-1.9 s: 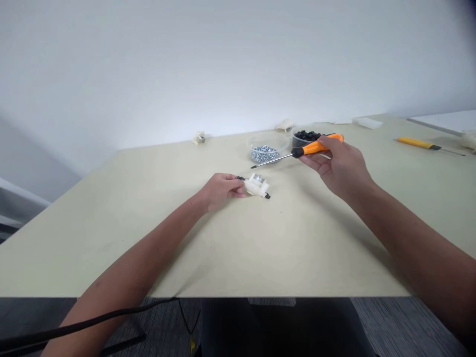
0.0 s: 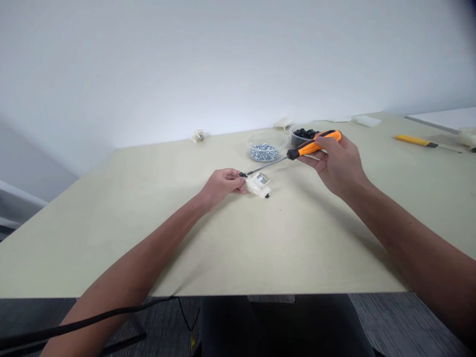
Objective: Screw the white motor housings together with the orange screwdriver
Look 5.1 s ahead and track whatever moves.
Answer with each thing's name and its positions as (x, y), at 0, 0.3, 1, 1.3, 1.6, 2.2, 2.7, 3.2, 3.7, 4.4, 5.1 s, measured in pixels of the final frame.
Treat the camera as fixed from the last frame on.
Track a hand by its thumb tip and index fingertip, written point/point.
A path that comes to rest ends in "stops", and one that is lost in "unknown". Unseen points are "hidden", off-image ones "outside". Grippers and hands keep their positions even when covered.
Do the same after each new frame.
orange and black screwdriver: (298, 153) (293, 132) (274, 125) (275, 127) (282, 130) (283, 133) (286, 135) (280, 132) (276, 130) (279, 132) (283, 133)
right hand: (315, 138)/(318, 138) (301, 121)/(307, 103) (283, 123)/(276, 115) (282, 122)/(279, 114) (288, 125)/(285, 120) (285, 124)/(286, 120) (289, 126)/(293, 128) (283, 124)/(286, 124) (277, 117)/(280, 118) (274, 112)/(285, 117) (283, 118)/(288, 116)

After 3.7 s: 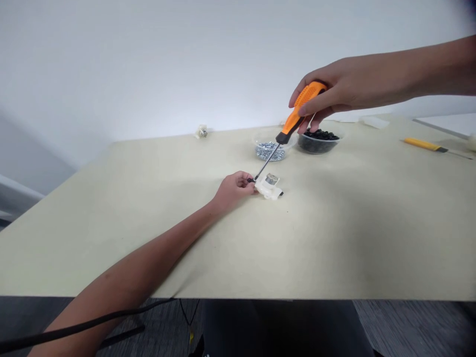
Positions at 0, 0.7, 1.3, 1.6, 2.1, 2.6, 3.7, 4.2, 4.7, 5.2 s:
orange and black screwdriver: (290, 128) (292, 130) (296, 132) (291, 129) (293, 130) (290, 130) (274, 135) (276, 152) (282, 145) (291, 199)
white motor housing with black tips: (269, 186) (270, 187) (270, 187) (269, 186) (269, 185) (269, 185) (271, 188) (280, 189) (263, 184) (241, 177)
left hand: (254, 186)/(254, 182) (255, 186)/(255, 183) (255, 187)/(255, 183) (255, 186)/(254, 183) (250, 177)/(255, 180) (252, 177)/(255, 179) (255, 181)/(254, 182) (272, 184)/(273, 180) (262, 177)/(261, 168) (244, 170)/(249, 167)
right hand: (292, 114)/(294, 116) (289, 108)/(298, 115) (298, 115)/(301, 114) (295, 116)/(297, 113) (294, 117)/(296, 121) (294, 114)/(293, 121) (292, 128)/(298, 128) (290, 149)/(297, 155) (297, 149)/(299, 152) (302, 205)/(297, 191)

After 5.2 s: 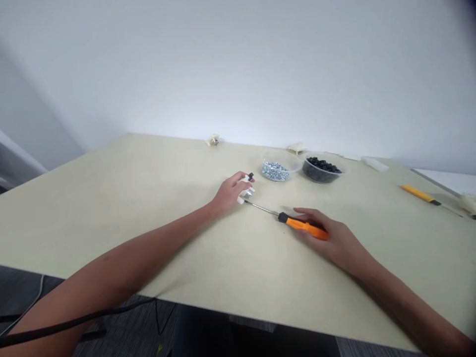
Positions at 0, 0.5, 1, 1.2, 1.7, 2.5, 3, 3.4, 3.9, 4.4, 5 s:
orange and black screwdriver: (289, 220) (294, 212) (293, 211) (293, 212) (293, 212) (293, 212) (298, 208) (309, 209) (309, 208) (312, 213) (312, 216)
white motor housing with black tips: (245, 189) (243, 187) (244, 190) (244, 190) (245, 191) (244, 191) (248, 195) (251, 195) (252, 196) stops
left hand: (250, 183)/(254, 182) (247, 181)/(251, 181) (248, 182)/(254, 184) (248, 182)/(254, 184) (249, 183)/(254, 187) (248, 182)/(255, 186) (250, 190)/(255, 188) (256, 201)/(257, 191) (255, 202)/(257, 193) (259, 208)/(259, 195) (257, 208)/(258, 194)
right hand: (299, 228)/(296, 214) (302, 223)/(302, 215) (300, 223)/(300, 216) (300, 224)/(300, 216) (299, 223)/(299, 215) (300, 225)/(299, 215) (308, 221)/(304, 205) (317, 219)/(322, 210) (317, 219)/(326, 211) (322, 216)/(328, 221) (322, 225)/(327, 224)

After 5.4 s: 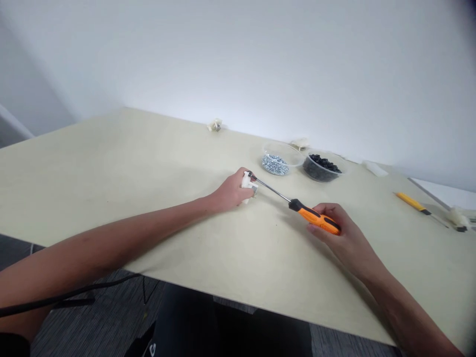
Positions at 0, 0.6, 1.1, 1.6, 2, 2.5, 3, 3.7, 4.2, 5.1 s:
orange and black screwdriver: (300, 208) (309, 210) (310, 213) (304, 201) (314, 213) (316, 202) (317, 211) (310, 213) (307, 208) (311, 217)
left hand: (253, 194)/(255, 182) (253, 200)/(259, 183) (254, 199)/(259, 183) (254, 183)/(256, 171) (255, 197)/(259, 179) (256, 189)/(256, 170) (254, 200)/(260, 179) (254, 193)/(256, 173) (257, 188)/(255, 171) (255, 199)/(261, 175)
right hand: (308, 220)/(314, 215) (316, 214)/(319, 223) (310, 221)/(314, 216) (310, 214)/(314, 204) (316, 217)/(317, 217) (324, 214)/(329, 203) (325, 215)/(328, 220) (315, 225)/(319, 224) (309, 219)/(317, 210) (312, 225)/(309, 226)

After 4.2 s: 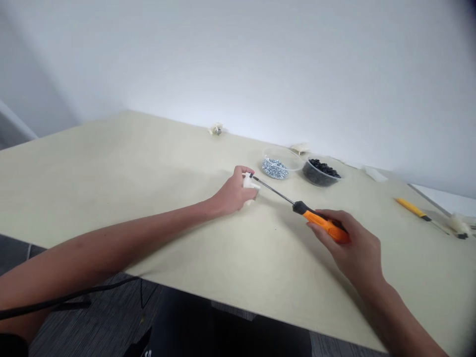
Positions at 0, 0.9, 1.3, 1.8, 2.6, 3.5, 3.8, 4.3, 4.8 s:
orange and black screwdriver: (306, 212) (310, 221) (307, 210) (308, 219) (308, 220) (306, 205) (294, 209) (303, 216) (303, 216)
white motor housing with black tips: (250, 185) (255, 189) (250, 182) (250, 189) (252, 193) (253, 187) (258, 197) (262, 194) (279, 203)
left hand: (256, 192)/(254, 174) (254, 202)/(260, 179) (254, 195)/(254, 174) (254, 200)/(255, 184) (251, 204)/(257, 186) (260, 191)/(253, 176) (265, 197)/(258, 184) (266, 182)/(258, 178) (272, 186)/(268, 188)
right hand: (307, 223)/(315, 214) (311, 229)/(308, 230) (307, 220)/(320, 215) (313, 228)/(312, 217) (307, 230)/(306, 222) (307, 211)/(309, 209) (297, 215)/(297, 208) (268, 198)/(264, 180) (288, 195)/(281, 191)

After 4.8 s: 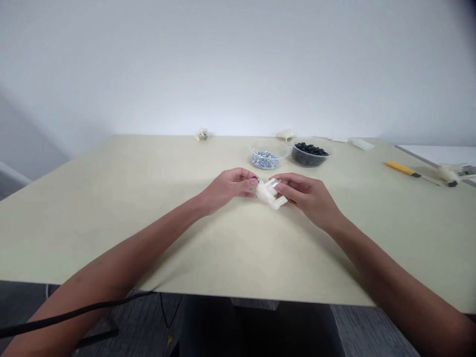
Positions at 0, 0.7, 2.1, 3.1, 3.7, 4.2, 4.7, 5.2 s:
orange and black screwdriver: (293, 201) (293, 201) (293, 201) (293, 201) (293, 201) (289, 197) (286, 194) (285, 191)
white motor housing with black tips: (270, 193) (277, 191) (278, 193) (277, 193) (276, 193) (266, 192) (234, 174) (236, 178)
left hand: (259, 180)/(258, 182) (258, 178)/(258, 180) (254, 178)/(254, 186) (251, 180)/(253, 188) (258, 184)/(263, 192) (264, 187)/(269, 188) (233, 169)/(239, 163) (234, 172)/(243, 168)
right hand: (276, 185)/(271, 181) (281, 179)/(273, 179) (281, 181)/(273, 182) (281, 180)/(273, 182) (281, 180)/(274, 183) (275, 180)/(268, 185) (287, 202)/(290, 195) (290, 200)/(289, 195)

